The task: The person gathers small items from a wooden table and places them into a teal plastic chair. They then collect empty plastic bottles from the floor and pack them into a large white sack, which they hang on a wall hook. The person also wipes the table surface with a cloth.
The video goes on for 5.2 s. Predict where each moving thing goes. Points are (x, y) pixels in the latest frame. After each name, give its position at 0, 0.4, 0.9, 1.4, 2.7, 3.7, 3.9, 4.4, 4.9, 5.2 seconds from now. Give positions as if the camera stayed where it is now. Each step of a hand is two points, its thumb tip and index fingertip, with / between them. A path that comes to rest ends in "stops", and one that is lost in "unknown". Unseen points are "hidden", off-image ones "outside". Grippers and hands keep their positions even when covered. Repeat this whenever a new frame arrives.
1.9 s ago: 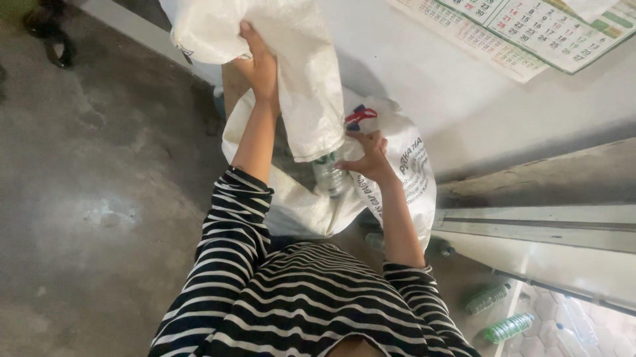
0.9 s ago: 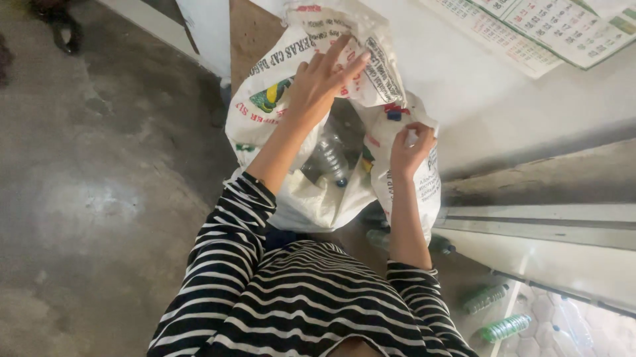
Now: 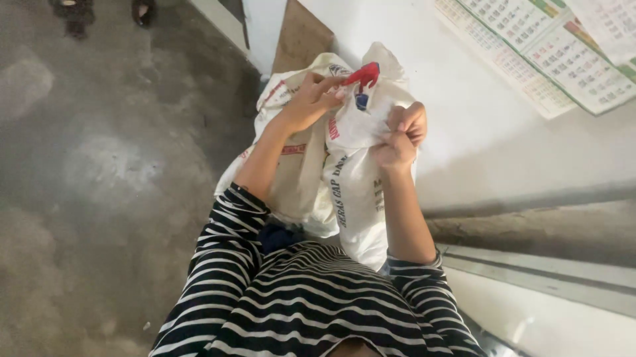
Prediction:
cream printed rice sack: (283, 139) (256, 153) (176, 244) (126, 248) (194, 197) (275, 104) (274, 103) (234, 130) (192, 153) (196, 158)
white bag with red handles: (363, 164) (347, 173) (301, 264) (268, 304) (257, 247) (326, 168) (325, 168) (293, 191) (254, 213) (271, 204)
clear bottle with dark blue cap: hidden hidden hidden (275, 244) (324, 182) (363, 123) (363, 121) (374, 121) stops
clear bottle with dark blue cap: hidden hidden hidden hidden hidden hidden hidden (302, 169) (295, 165) (291, 163)
left hand: (344, 98)/(348, 82) (309, 114)/(301, 88) (185, 216)/(190, 207) (112, 277)/(115, 261) (238, 174)/(234, 169) (301, 82)/(302, 82) (301, 83)/(302, 81) (248, 118)/(253, 116) (208, 150)/(214, 148) (234, 134)/(233, 133)
right hand: (385, 133)/(407, 132) (362, 189)/(373, 166) (328, 251)/(319, 246) (260, 292)/(262, 228) (368, 162)/(371, 153) (405, 152)/(405, 146) (402, 149)/(404, 142) (317, 158)/(311, 160) (270, 173)/(264, 168) (297, 159)/(295, 147)

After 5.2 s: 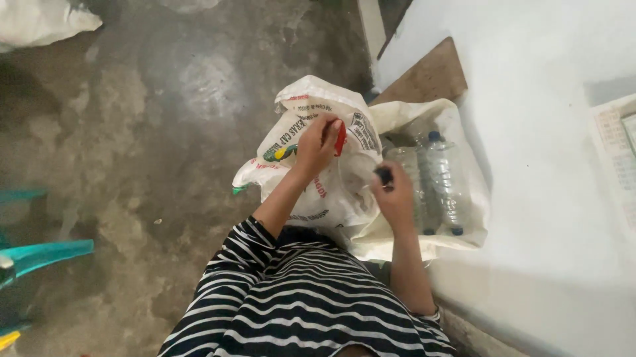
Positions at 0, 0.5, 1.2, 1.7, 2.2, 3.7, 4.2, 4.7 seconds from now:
cream printed rice sack: (298, 124) (365, 109) (386, 109) (358, 109) (332, 122) (339, 109) (344, 99) (320, 118)
white bag with red handles: (328, 198) (364, 192) (386, 187) (349, 190) (325, 192) (357, 191) (349, 185) (331, 189)
clear bottle with dark blue cap: (368, 177) (446, 202) (428, 177) (438, 199) stops
clear bottle with dark blue cap: hidden hidden hidden (365, 194) hidden (397, 148) (398, 141) (398, 134)
left hand: (340, 125)/(339, 122) (425, 123)/(419, 121) (429, 120)/(423, 118) (364, 125)/(361, 120) (354, 147)/(354, 142) (393, 114)/(391, 111) (367, 117)/(367, 116) (336, 143)/(336, 145)
right hand: (372, 176)/(377, 165) (515, 247)/(505, 238) (451, 219)/(446, 222) (381, 200)/(382, 196) (349, 200)/(355, 190) (386, 160)/(394, 144) (368, 194)/(366, 185) (349, 180)/(352, 185)

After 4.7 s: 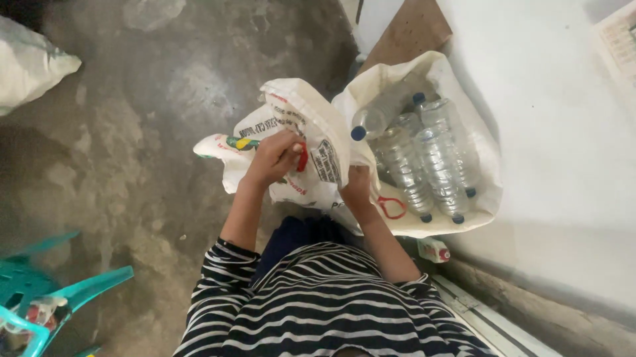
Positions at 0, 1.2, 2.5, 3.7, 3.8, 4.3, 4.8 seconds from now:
cream printed rice sack: (278, 124) (220, 256) (214, 206) (238, 177) (242, 172) (260, 173) (251, 177)
white bag with red handles: (308, 193) (295, 214) (281, 194) (306, 157) (317, 152) (339, 153) (329, 156)
clear bottle with light blue cap: hidden hidden hidden (408, 145) (420, 147) (422, 126) (407, 112)
left hand: (300, 146)/(304, 146) (294, 217)/(291, 205) (287, 180)/(287, 157) (308, 141)/(316, 113) (313, 136)/(321, 107) (323, 137)/(330, 109) (315, 142)/(321, 113)
right hand: (338, 170)/(343, 175) (318, 225)/(297, 185) (333, 165)/(332, 153) (449, 171)/(461, 165) (501, 191)/(506, 184) (439, 176)/(462, 175) (379, 145)/(393, 134)

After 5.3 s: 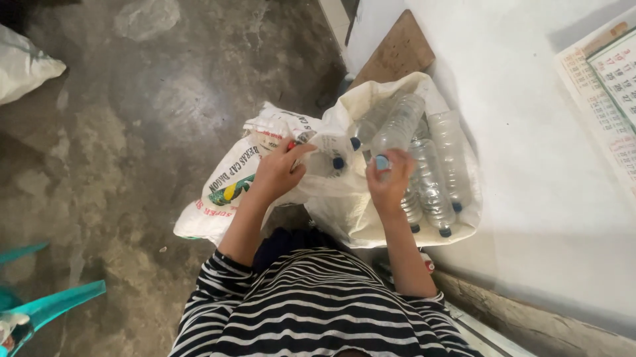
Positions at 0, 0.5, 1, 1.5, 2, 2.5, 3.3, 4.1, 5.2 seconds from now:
cream printed rice sack: (229, 183) (194, 223) (178, 221) (224, 171) (250, 155) (296, 152) (280, 172) (254, 171) (277, 169)
white bag with red handles: (318, 164) (275, 188) (265, 200) (290, 196) (319, 190) (329, 213) (331, 220) (324, 228) (334, 238)
clear bottle with light blue cap: (396, 129) (417, 121) stops
clear bottle with blue cap: (328, 164) (307, 179) (286, 195) (391, 193) (483, 185) (472, 179) (440, 193) (384, 181) (394, 200)
left hand: (301, 169)/(314, 147) (264, 212)/(274, 195) (231, 194)/(241, 179) (292, 160)/(309, 159) (342, 153)/(329, 149) (365, 203)/(387, 189) (353, 189)/(353, 182) (347, 194)/(349, 191) (364, 207)/(367, 205)
right hand: (371, 157)/(383, 150) (289, 202)/(289, 190) (280, 207)/(287, 187) (450, 210)/(457, 200) (574, 250)/(578, 229) (534, 225)/(529, 221) (521, 220)/(524, 213) (424, 182)/(426, 186) (458, 255)/(463, 254)

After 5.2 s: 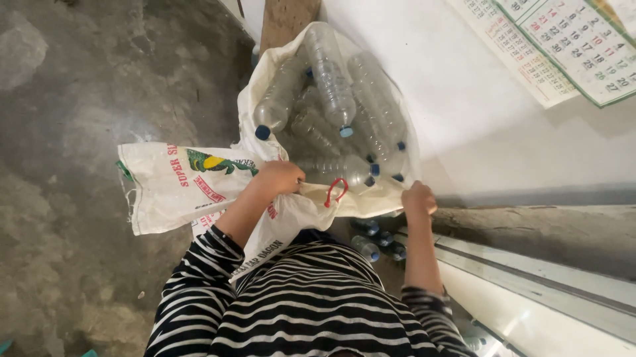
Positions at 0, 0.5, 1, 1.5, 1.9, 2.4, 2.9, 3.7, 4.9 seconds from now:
cream printed rice sack: (189, 183) (248, 176) (248, 178) (249, 179) (248, 174) (165, 200) (39, 310) outside (172, 127)
white bag with red handles: (278, 228) (297, 234) (307, 232) (315, 232) (306, 229) (251, 210) (159, 252) (85, 246) (181, 218)
large white sack: (328, 124) (325, 129) (325, 136) (337, 134) (339, 134) (326, 133) stops
left hand: (296, 186)/(300, 182) (341, 206)/(360, 198) (343, 207)/(356, 199) (348, 206)/(367, 197) (342, 208)/(349, 205) (264, 163)/(271, 151) (102, 221)/(92, 206) outside (177, 202)/(165, 185)
right hand: (409, 194)/(414, 190) (397, 173)/(393, 176) (402, 136)/(407, 137) (419, 137)/(426, 130) (452, 125)/(455, 122) (312, 168)/(314, 131) (193, 189)/(189, 181) (170, 179)/(132, 172) (189, 161)/(180, 143)

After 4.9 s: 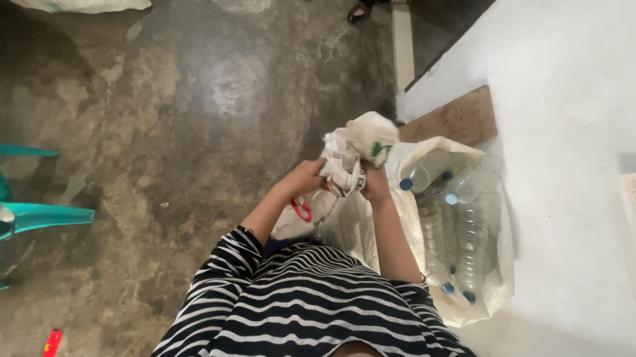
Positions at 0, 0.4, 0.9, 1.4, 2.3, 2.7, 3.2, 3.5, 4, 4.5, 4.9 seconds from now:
cream printed rice sack: (368, 141) (330, 168) (381, 150) (367, 187) (361, 198) (321, 209) (273, 195) (211, 177) (94, 197) outside outside
white bag with red handles: (318, 198) (311, 216) (310, 206) (311, 164) (332, 165) (333, 199) (277, 191) (211, 168) (92, 188) outside outside
left hand: (329, 187)/(327, 169) (334, 189)/(333, 180) (330, 187)/(325, 179) (321, 143)/(314, 135) (356, 162)/(341, 160) (333, 182)/(337, 174) (236, 182)/(231, 164) (174, 178)/(173, 176) (62, 219)/(76, 210) (10, 247)/outside outside
right hand: (357, 168)/(359, 153) (324, 206)/(353, 142) (361, 165)/(369, 161) (362, 199)/(340, 200) (380, 195)/(361, 182) (330, 191)/(344, 189) (298, 186)/(292, 181) (260, 149)/(254, 147) (113, 139)/(102, 140) outside outside

